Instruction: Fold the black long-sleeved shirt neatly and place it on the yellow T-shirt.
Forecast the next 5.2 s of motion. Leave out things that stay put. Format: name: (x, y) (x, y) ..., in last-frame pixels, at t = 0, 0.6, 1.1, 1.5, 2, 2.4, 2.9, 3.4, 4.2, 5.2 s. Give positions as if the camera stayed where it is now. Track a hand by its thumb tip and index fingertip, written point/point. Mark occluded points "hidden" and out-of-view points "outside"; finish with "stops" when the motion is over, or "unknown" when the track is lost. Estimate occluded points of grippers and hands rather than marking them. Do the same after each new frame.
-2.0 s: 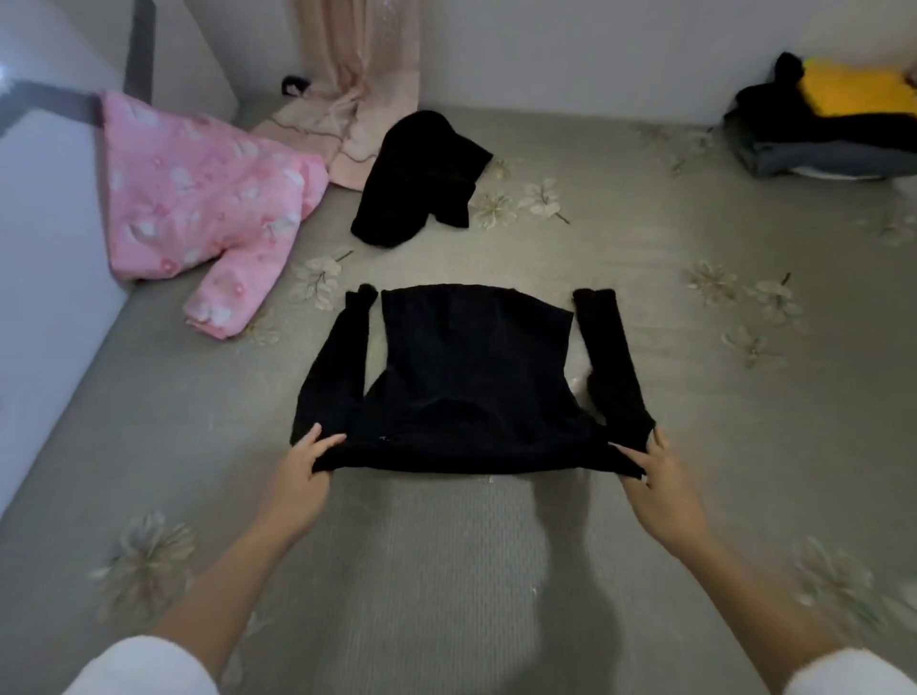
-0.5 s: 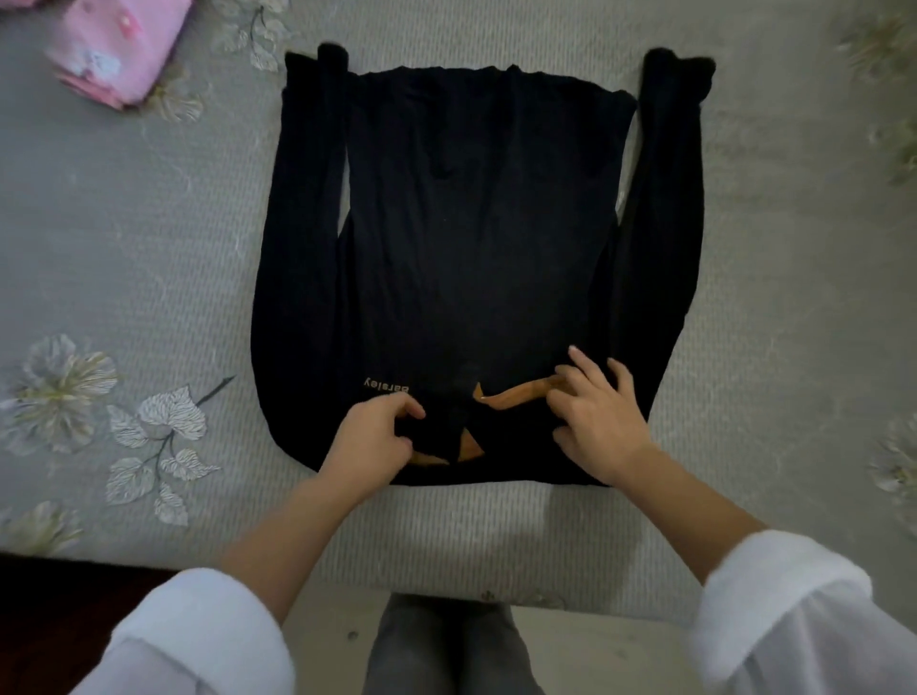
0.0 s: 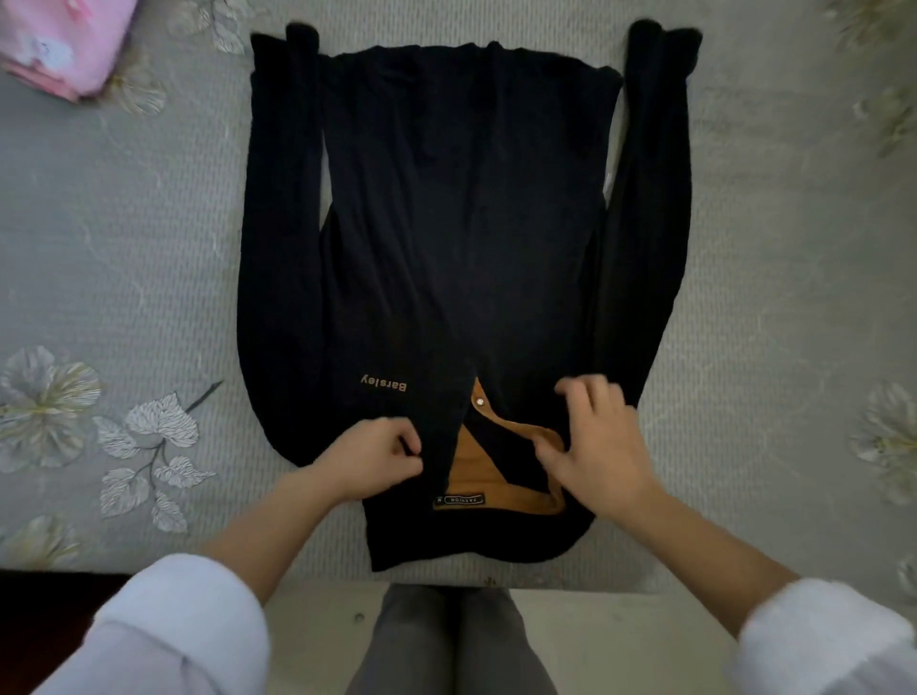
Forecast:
black long-sleeved shirt: (466, 287) (464, 301) (464, 301) (459, 277) (457, 246) (457, 236) (448, 238) (443, 235) (544, 245) (550, 249)
left hand: (422, 463)/(423, 454) (417, 331)/(428, 329) (372, 88)/(363, 62) (357, 68)/(355, 74) (365, 36)/(346, 16) (385, 108)/(371, 73) (525, 259)/(526, 216) (540, 280)/(536, 233) (657, 371)/(636, 313) (695, 396)/(681, 359)
right hand: (535, 437)/(554, 398) (521, 328)/(515, 330) (552, 103)/(559, 81) (578, 79)/(582, 83) (580, 54)/(607, 37) (549, 120)/(571, 77) (656, 178)/(700, 181) (897, 298)/(873, 304) outside outside

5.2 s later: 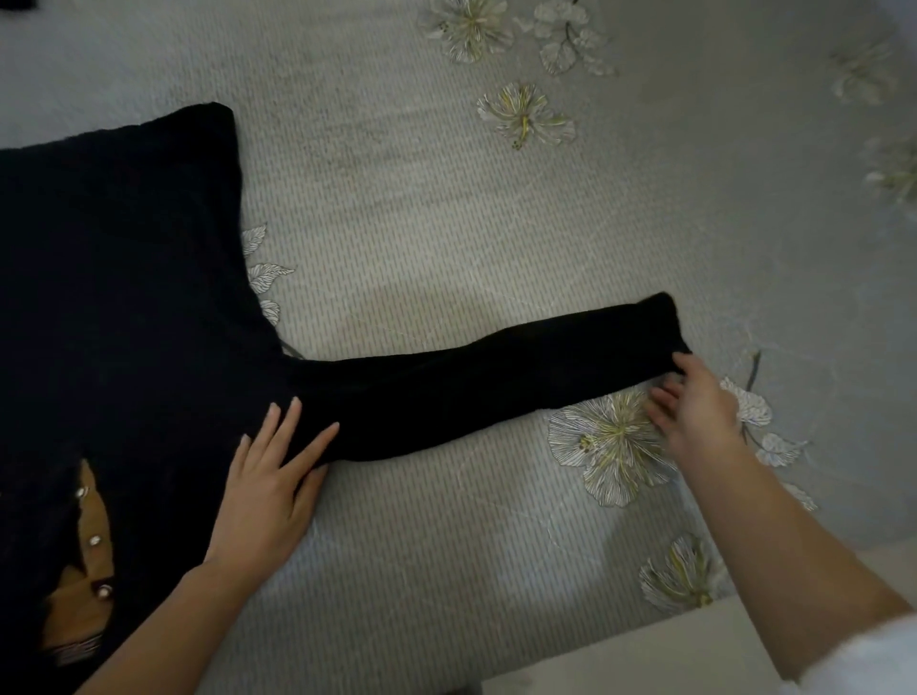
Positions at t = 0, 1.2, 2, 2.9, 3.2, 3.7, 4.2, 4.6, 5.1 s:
black long-sleeved shirt: (100, 351) outside (38, 377) (16, 372) (16, 372) outside (6, 397) outside (98, 375)
left hand: (325, 466)/(329, 421) (263, 503)/(253, 436) (6, 275)/(17, 286) outside outside outside outside outside outside
right hand: (667, 356)/(663, 367) outside (228, 417)/(240, 374) outside outside outside outside outside (112, 308)/(149, 307)

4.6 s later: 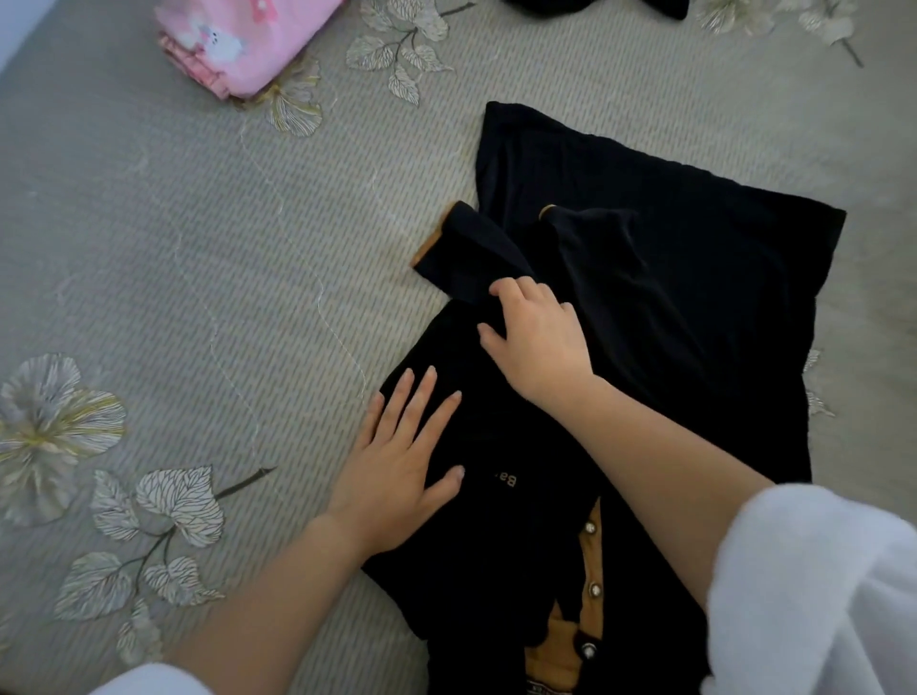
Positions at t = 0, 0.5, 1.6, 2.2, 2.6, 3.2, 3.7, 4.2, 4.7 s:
black long-sleeved shirt: (616, 401) (605, 400) (621, 434) (620, 450) (630, 479) (621, 631) (606, 480) (589, 456) (583, 463)
left hand: (462, 464)/(451, 390) (465, 473)/(452, 384) (448, 641)/(479, 544) (479, 610)/(489, 581) (479, 634)/(468, 598) outside (518, 323)/(487, 367) (432, 439)/(380, 388) (407, 456)/(354, 398)
right hand: (484, 318)/(493, 281) (692, 366)/(685, 367) outside/(678, 621) outside/(648, 637) outside outside (774, 383)/(749, 396) (721, 523)/(752, 475) (763, 593)/(778, 575)

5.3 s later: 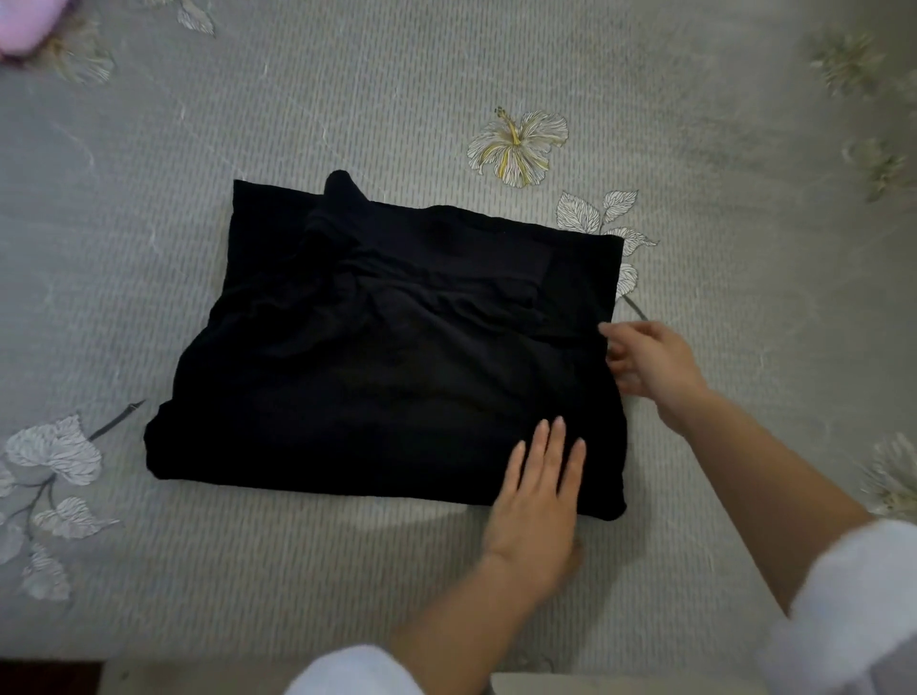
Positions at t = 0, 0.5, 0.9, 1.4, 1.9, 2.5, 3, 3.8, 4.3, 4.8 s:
black long-sleeved shirt: (408, 351) (364, 342) (284, 352) (302, 352) (263, 398) (302, 445) outside hidden hidden hidden
left hand: (580, 520)/(576, 427) (481, 419)/(496, 385) (198, 461)/(199, 411) (225, 444)/(225, 437) (106, 458)/(110, 468) (149, 480)/(155, 458) outside unknown
right hand: (597, 325)/(609, 331) (545, 274)/(542, 251) (215, 237)/(267, 156) (356, 331)/(374, 326) (353, 328)/(380, 317) (406, 387)/(400, 360) outside unknown

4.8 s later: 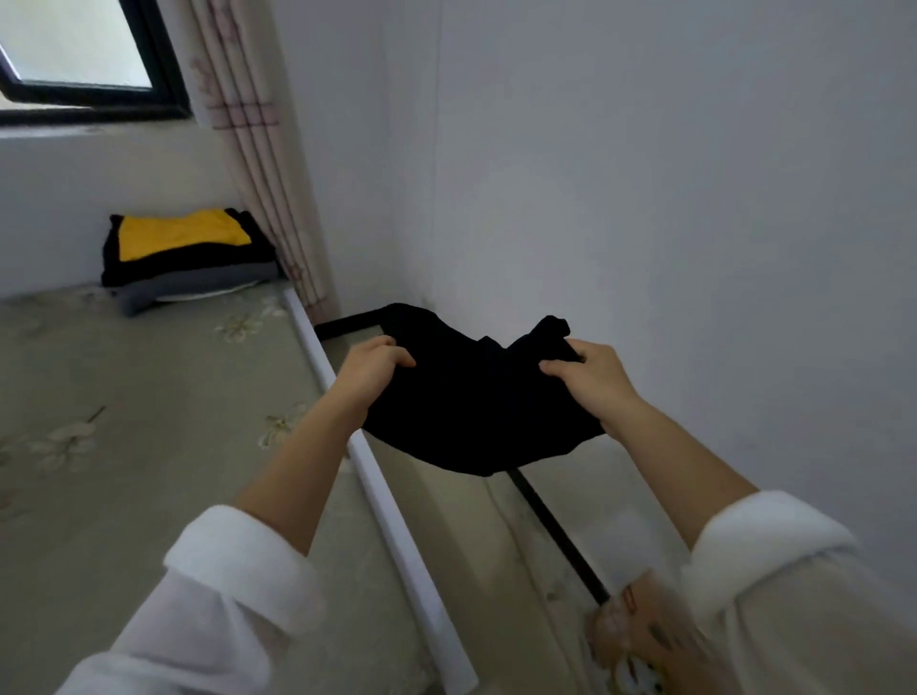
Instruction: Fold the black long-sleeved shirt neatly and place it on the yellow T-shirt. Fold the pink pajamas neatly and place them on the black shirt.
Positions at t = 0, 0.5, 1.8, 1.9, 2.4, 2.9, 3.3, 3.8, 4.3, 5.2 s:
black long-sleeved shirt: (480, 401) (450, 304) (259, 211) (245, 212) (180, 215) (183, 242) (170, 231) (170, 231) (170, 231) hidden
left hand: (408, 362)/(405, 360) (392, 281)/(390, 273) (208, 184)/(206, 181) (192, 187)/(196, 181) (118, 193)/(125, 188) (159, 236)/(147, 235) (165, 229)/(144, 228) (177, 239)/(156, 246) (210, 357)/(177, 377) outside
right hand: (541, 364)/(538, 366) (490, 268)/(486, 268) (284, 162)/(278, 161) (268, 164)/(262, 164) (210, 183)/(202, 180) (226, 232)/(236, 234) (224, 219)/(227, 216) (221, 232)/(218, 235) (220, 338)/(215, 343) outside

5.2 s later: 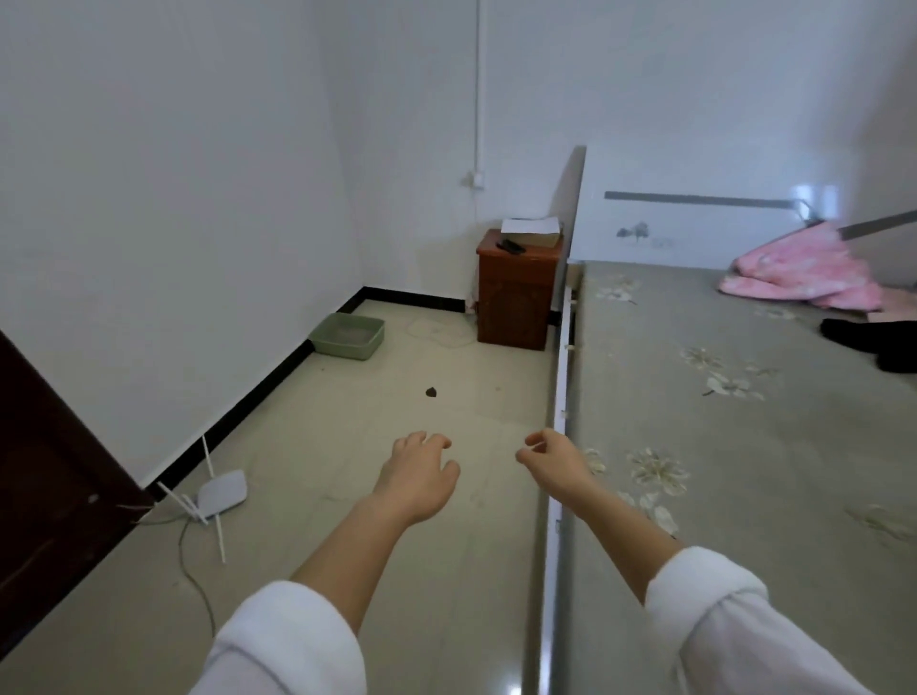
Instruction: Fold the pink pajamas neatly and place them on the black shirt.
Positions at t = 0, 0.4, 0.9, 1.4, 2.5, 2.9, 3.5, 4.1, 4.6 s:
pink patterned pajama top: (805, 269) (805, 269) (805, 269) (805, 269) (805, 269) (805, 269) (805, 269) (716, 290) (675, 292)
left hand: (451, 455)/(445, 435) (418, 332)/(419, 323) (476, 259)/(480, 254) (573, 239)/(578, 238) (680, 246)/(685, 247) (683, 284)/(689, 281) (681, 288)/(689, 283) (662, 294)/(663, 299) (622, 286)/(620, 288)
right hand: (518, 450)/(526, 442) (477, 347)/(486, 343) (513, 275)/(522, 276) (598, 257)/(610, 261) (696, 263)/(707, 270) (701, 287)/(714, 290) (719, 288)/(721, 290) (656, 298)/(662, 305) (680, 304)/(681, 303)

